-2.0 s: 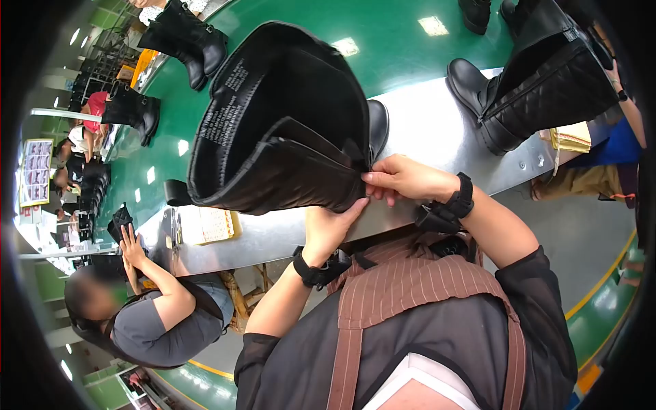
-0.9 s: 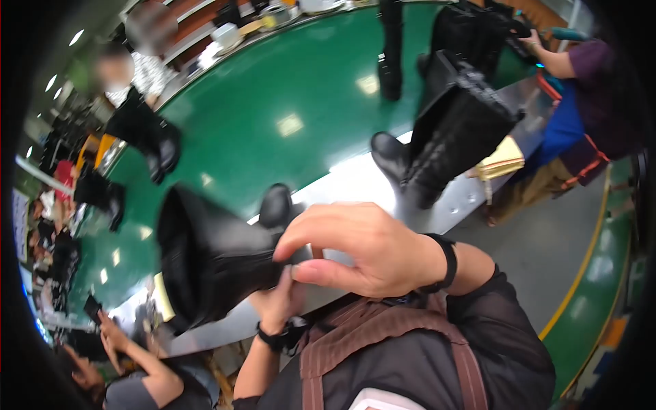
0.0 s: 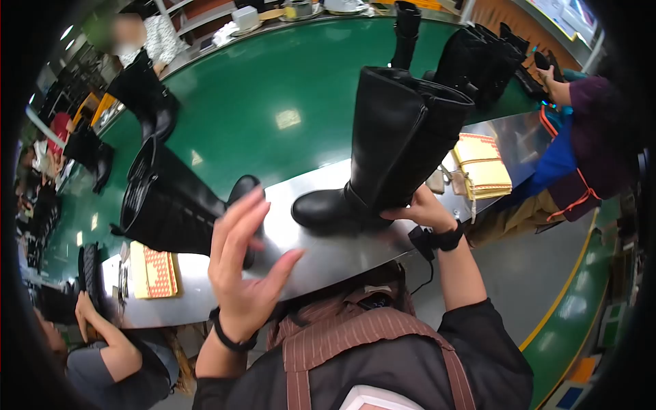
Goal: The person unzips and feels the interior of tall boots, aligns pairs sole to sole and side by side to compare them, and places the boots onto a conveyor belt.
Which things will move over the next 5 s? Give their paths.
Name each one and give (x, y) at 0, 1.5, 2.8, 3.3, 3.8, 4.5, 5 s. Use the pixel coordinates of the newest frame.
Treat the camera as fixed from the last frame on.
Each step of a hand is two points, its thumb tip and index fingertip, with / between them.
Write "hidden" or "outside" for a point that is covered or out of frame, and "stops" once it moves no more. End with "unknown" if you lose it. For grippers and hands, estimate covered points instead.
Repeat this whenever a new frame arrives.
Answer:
tall black quilted boot: (390, 154) (384, 171) (397, 173) (406, 175) (414, 174) (399, 166) (400, 158)
left hand: (300, 249)/(270, 206) (403, 170)/(391, 149) (407, 166)/(411, 154) (417, 163)/(417, 150) (426, 172)/(432, 156) (414, 159)/(410, 150) (415, 161)/(410, 154)
right hand: (385, 215)/(380, 185) (439, 150)/(444, 138) (440, 167)/(441, 149) (467, 162)/(470, 145) (457, 166)/(458, 155) (452, 161)/(469, 145) (442, 166)/(455, 152)

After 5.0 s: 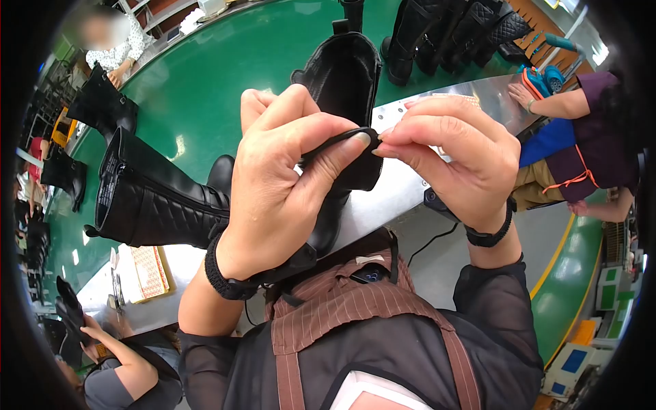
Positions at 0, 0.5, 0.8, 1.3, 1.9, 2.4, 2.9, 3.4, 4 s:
tall black quilted boot: (341, 138) (338, 145) (337, 145) (350, 138) (356, 135) (403, 109) (394, 101) (395, 110) (366, 113)
left hand: (353, 144)/(346, 136) (345, 135)/(337, 128) (346, 127)/(337, 120) (363, 129)/(354, 121) (356, 109)/(368, 104) (349, 165)/(326, 123) (342, 105)/(348, 104) (324, 154)/(325, 138) (349, 175)/(347, 186)
right hand: (389, 147)/(401, 129) (372, 162)/(384, 147) (406, 181)/(416, 164) (385, 119)/(387, 114) (360, 188)/(346, 134) (373, 166)/(392, 147) (460, 125)/(446, 101) (458, 155)/(496, 99) (374, 184)/(379, 154)

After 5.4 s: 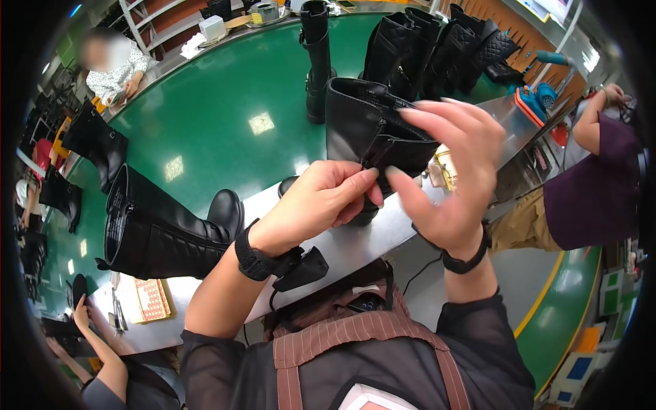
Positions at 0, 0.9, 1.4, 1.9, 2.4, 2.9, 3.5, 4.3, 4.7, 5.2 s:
tall black quilted boot: (169, 231) (169, 231) (169, 231) (186, 237) (183, 250) (322, 271) (214, 145) (223, 150) (220, 150) (215, 142)
tall black quilted boot: (374, 143) (375, 140) (348, 162) (324, 189) (348, 196) (344, 258) (282, 121) (271, 133) (268, 137) (265, 126)
left hand: (373, 172)/(375, 205) (357, 140)/(367, 184) (247, 307)/(234, 320) (231, 253)/(228, 236) (254, 253)/(250, 230) (225, 228)/(256, 212) (213, 227)/(239, 205) (210, 227)/(233, 206) (206, 227)/(231, 204) (207, 228)/(225, 207)
right hand: (407, 165)/(422, 114) (355, 212)/(355, 188) (348, 233)/(339, 205) (309, 223)/(300, 214) (310, 242)/(291, 217) (316, 285)/(288, 257) (343, 191)/(316, 184) (335, 188)/(315, 184) stops

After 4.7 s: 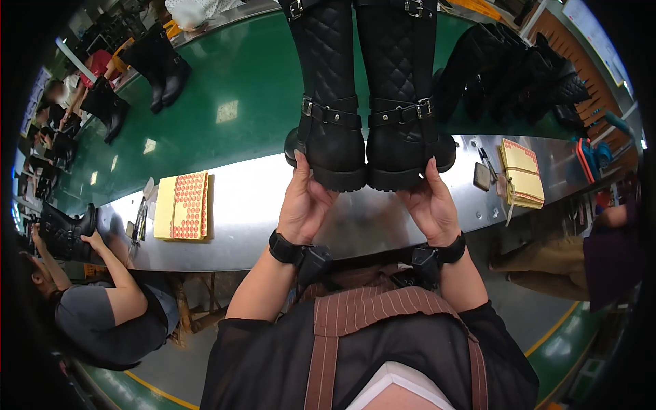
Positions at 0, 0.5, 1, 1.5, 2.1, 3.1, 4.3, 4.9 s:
tall black quilted boot: (328, 87) (322, 77) (318, 69) (312, 73) (306, 81) (303, 99) (368, 132) (334, 122)
tall black quilted boot: (400, 87) (402, 76) (410, 67) (419, 71) (416, 143) stops
small red round sticker: hidden hidden hidden hidden hidden hidden (492, 87) (348, 122)
left hand: (294, 153)/(324, 141) (292, 155)/(312, 143) (296, 157)/(304, 136) (302, 163)/(291, 144) (308, 158)/(339, 154) (312, 169)/(341, 172) (307, 168)/(348, 163) (361, 186)/(334, 147)
right hand: (434, 159)/(410, 150) (433, 159)/(409, 151) (434, 162)/(413, 148) (425, 169)/(418, 152) (410, 182)/(434, 144) (510, 150)/(510, 148) (503, 82)/(504, 76) (452, 97)/(445, 31)

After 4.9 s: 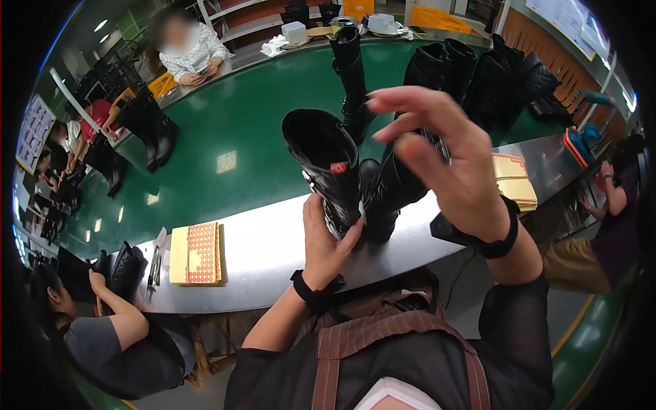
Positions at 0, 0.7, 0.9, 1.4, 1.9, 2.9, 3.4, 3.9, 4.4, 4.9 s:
tall black quilted boot: (326, 169) (295, 163) (263, 147) (227, 206) (203, 70) (201, 98) stops
tall black quilted boot: (390, 190) (333, 175) (303, 189) (243, 153) (225, 73) (223, 85) stops
tall black quilted boot: (352, 82) (352, 82) (352, 82) (352, 82) (352, 82) (352, 82) (356, 103) (353, 209) (313, 187) (323, 181)
tall black quilted boot: (423, 70) (423, 70) (423, 70) (423, 70) (423, 70) (423, 70) (405, 89) (398, 152) (460, 152) (466, 144)
small red round sticker: (338, 167) (283, 152) (236, 145) (203, 82) (190, 55) hidden hidden hidden hidden hidden
left hand: (357, 221)/(329, 190) (325, 215)/(273, 187) (299, 210)/(266, 192) (234, 138)/(226, 158) (223, 75)/(215, 81) (352, 64)/(349, 24) (406, 72)/(392, 56) (397, 150)/(382, 112) (308, 210)/(289, 172) (326, 233)/(326, 192)
right hand: (399, 143)/(390, 90) (363, 263)/(347, 215) (378, 204)/(370, 188) (396, 164)/(392, 161) (391, 171)/(388, 168) (386, 173)/(382, 171) (388, 174)/(384, 170) (371, 216)/(411, 141) (456, 186)/(456, 175) (459, 225)/(467, 224)

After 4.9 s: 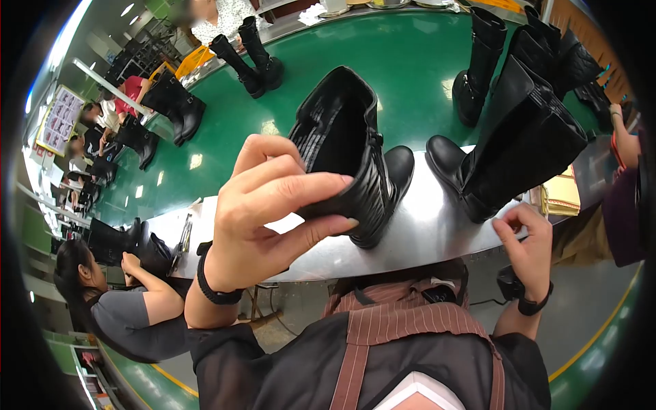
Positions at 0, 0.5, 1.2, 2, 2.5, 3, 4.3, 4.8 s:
tall black quilted boot: (348, 159) (352, 170) (364, 160) (377, 161) (338, 168) (325, 175) (301, 174) (300, 178)
left hand: (336, 225)/(335, 180) (357, 282)/(369, 239) (328, 113)/(328, 66) (287, 120)/(284, 80) (323, 158)/(304, 158) (319, 254)/(335, 217) (343, 248)/(233, 211) (373, 241)/(368, 227)
right hand: (496, 226)/(504, 225) (400, 207)/(415, 191) (407, 188)/(418, 196) (420, 142)/(409, 159) (356, 163)/(361, 160) (378, 191)/(388, 96) (382, 221)/(388, 207) (376, 219)/(382, 227)

